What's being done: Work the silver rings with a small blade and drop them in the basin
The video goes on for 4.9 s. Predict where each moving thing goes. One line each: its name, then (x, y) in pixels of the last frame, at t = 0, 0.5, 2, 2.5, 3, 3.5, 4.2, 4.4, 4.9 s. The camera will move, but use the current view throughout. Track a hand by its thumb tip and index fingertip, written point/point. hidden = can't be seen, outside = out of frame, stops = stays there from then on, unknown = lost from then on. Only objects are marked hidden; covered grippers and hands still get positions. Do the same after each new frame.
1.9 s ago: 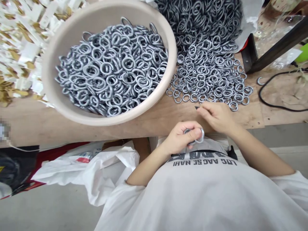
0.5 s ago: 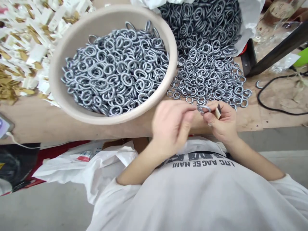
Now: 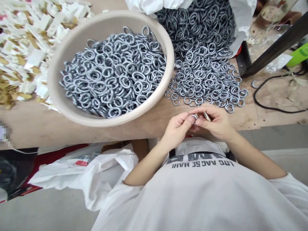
small blade with pale handle: (206, 116) (193, 124) (190, 115) (188, 122) (186, 126) (193, 105) (195, 117) (195, 112) (192, 118)
bunch of silver rings: (193, 119) (189, 120) (180, 117) (183, 120) (183, 121) (178, 121) (187, 124) (187, 123) (181, 121)
left hand: (195, 116)/(197, 125) (186, 111)/(187, 125) (176, 112)/(184, 115) (180, 108)/(183, 124) (180, 110)/(181, 125) (176, 112)/(181, 124) (184, 112)/(188, 125) (183, 112)/(187, 127) (176, 107)/(180, 125)
right hand: (193, 122)/(191, 114) (192, 127)/(197, 129) (180, 117)/(184, 118) (186, 126)/(195, 128) (181, 131)/(192, 133) (191, 106)/(196, 105) (186, 118)/(185, 115) (187, 116)/(187, 118) (187, 121)/(191, 123)

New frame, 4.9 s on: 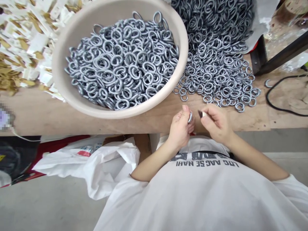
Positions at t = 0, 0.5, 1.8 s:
small blade with pale handle: (202, 114) (202, 99) (201, 118)
bunch of silver rings: (190, 117) (192, 125) (196, 115)
left hand: (187, 102)/(189, 122) (187, 108)/(189, 126) (199, 107)/(195, 119)
right hand: (197, 117)/(200, 120) (197, 105)/(205, 115) (198, 122)/(205, 124)

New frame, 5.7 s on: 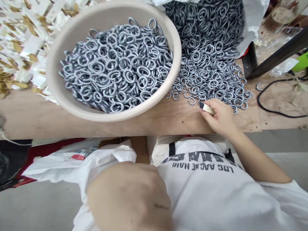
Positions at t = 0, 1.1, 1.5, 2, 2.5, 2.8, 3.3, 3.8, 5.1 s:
small blade with pale handle: (206, 108) (196, 121) (199, 104) (202, 107) (200, 105) (192, 118) (191, 91) (206, 105) (200, 114)
bunch of silver rings: hidden (189, 123) (182, 126) (183, 122) (190, 120) (188, 120) (180, 119) (190, 121) (189, 122)
silver ring: (192, 101) (192, 101) (192, 101) (195, 115) (191, 113) (190, 112) hidden hidden hidden
left hand: outside/(152, 229) (189, 109)/(190, 125) (184, 113)/(185, 129) (187, 105)/(191, 113) (190, 103)/(190, 118) (188, 102)/(188, 117) (180, 107)/(185, 113) (192, 103)/(196, 115) (190, 107)/(191, 118)
right hand: (203, 111)/(201, 108) (194, 126)/(200, 130) (192, 106)/(197, 105) (197, 107)/(197, 111) (197, 111)/(196, 112) (189, 121)/(196, 124) (189, 95)/(194, 92) (198, 108)/(198, 109) (192, 117)/(192, 106)

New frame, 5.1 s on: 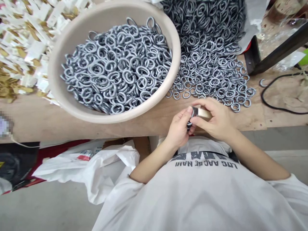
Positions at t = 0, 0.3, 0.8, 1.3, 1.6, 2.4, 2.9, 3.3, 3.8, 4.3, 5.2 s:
small blade with pale handle: (201, 113) (201, 112) (197, 109) (193, 106) (194, 102) (197, 101) (199, 99) (199, 104) (198, 115) (200, 93) (181, 88)
bunch of silver rings: (191, 122) (191, 124) (192, 123) (192, 126) (191, 124) (183, 124) (177, 119) (191, 125) (191, 123) (113, 79) hidden
silver ring: (193, 112) (193, 113) (195, 115) (193, 118) (193, 115) (185, 114) hidden hidden hidden hidden hidden
silver ring: (187, 94) (187, 94) (187, 94) (187, 94) (187, 94) (187, 94) (187, 104) (194, 110) (196, 111) hidden hidden
left hand: (191, 106)/(193, 117) (195, 110)/(197, 118) (197, 111)/(195, 119) (193, 110)/(191, 128) (192, 109)/(191, 128) (187, 111)/(188, 125) (183, 108)/(182, 105) (195, 105)/(195, 115) (195, 107)/(195, 116) (121, 72)/(121, 59) (188, 110)/(184, 99)
right hand: (193, 116)/(193, 105) (191, 121)/(189, 108) (195, 113)/(191, 112) (189, 112)/(192, 114) (196, 105)/(196, 112) (191, 105)/(192, 103) (187, 101)/(191, 106) (194, 108)/(194, 106) (195, 119)/(203, 124) (193, 96)/(198, 93) (184, 85)/(177, 85)

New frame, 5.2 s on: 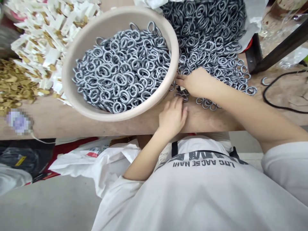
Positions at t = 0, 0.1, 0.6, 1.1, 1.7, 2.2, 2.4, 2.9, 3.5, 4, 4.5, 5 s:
small blade with pale handle: (182, 88) (186, 92) (184, 94) (204, 108) (203, 114) (194, 117) (201, 100) (204, 109) (202, 104) (194, 111) (203, 107) (207, 111)
bunch of silver rings: hidden hidden (186, 108) (191, 114) (192, 119) (190, 116) (188, 121) (187, 124) (189, 119) (189, 124) (178, 119) (185, 122)
silver ring: hidden hidden hidden hidden hidden hidden (198, 110) (190, 111) (190, 117) hidden hidden hidden
left hand: (187, 109)/(184, 98) (191, 112)/(191, 103) (186, 113)/(186, 110) (186, 109)/(190, 114) (191, 109)/(192, 121) (188, 107)/(189, 119) (186, 111)/(187, 123) (180, 104)/(191, 113) (184, 107)/(190, 124) (183, 110)/(189, 128) (178, 106)/(185, 113) (192, 110)/(191, 120)
right hand: (184, 84)/(178, 84) (189, 88)/(182, 88) (189, 93)/(181, 91) (191, 110)/(194, 113) (193, 115)/(194, 111) (191, 119)/(200, 124) (197, 105)/(202, 111) (193, 110)/(196, 112) (192, 109)/(195, 110) (194, 114)/(201, 121) (192, 110)/(194, 113) (195, 113)/(192, 109)

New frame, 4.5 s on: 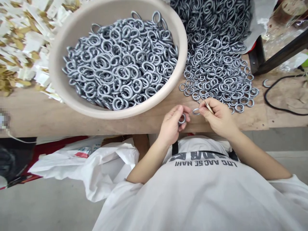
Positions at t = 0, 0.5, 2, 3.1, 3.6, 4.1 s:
small blade with pale handle: (208, 107) (213, 111) (204, 97) (201, 114) (197, 96) (203, 113)
bunch of silver rings: (182, 119) (191, 122) (178, 118) (196, 119) (178, 117) (192, 120)
left hand: (183, 105)/(189, 112) (198, 109)/(196, 120) (180, 105)/(184, 107) (199, 107)/(196, 121) (179, 105)/(184, 107) (196, 105)/(195, 115)
right hand: (197, 109)/(199, 112) (201, 112)/(198, 109) (201, 100)/(202, 101) (200, 113)/(208, 122) (193, 101)/(195, 100) (191, 122)/(196, 107)

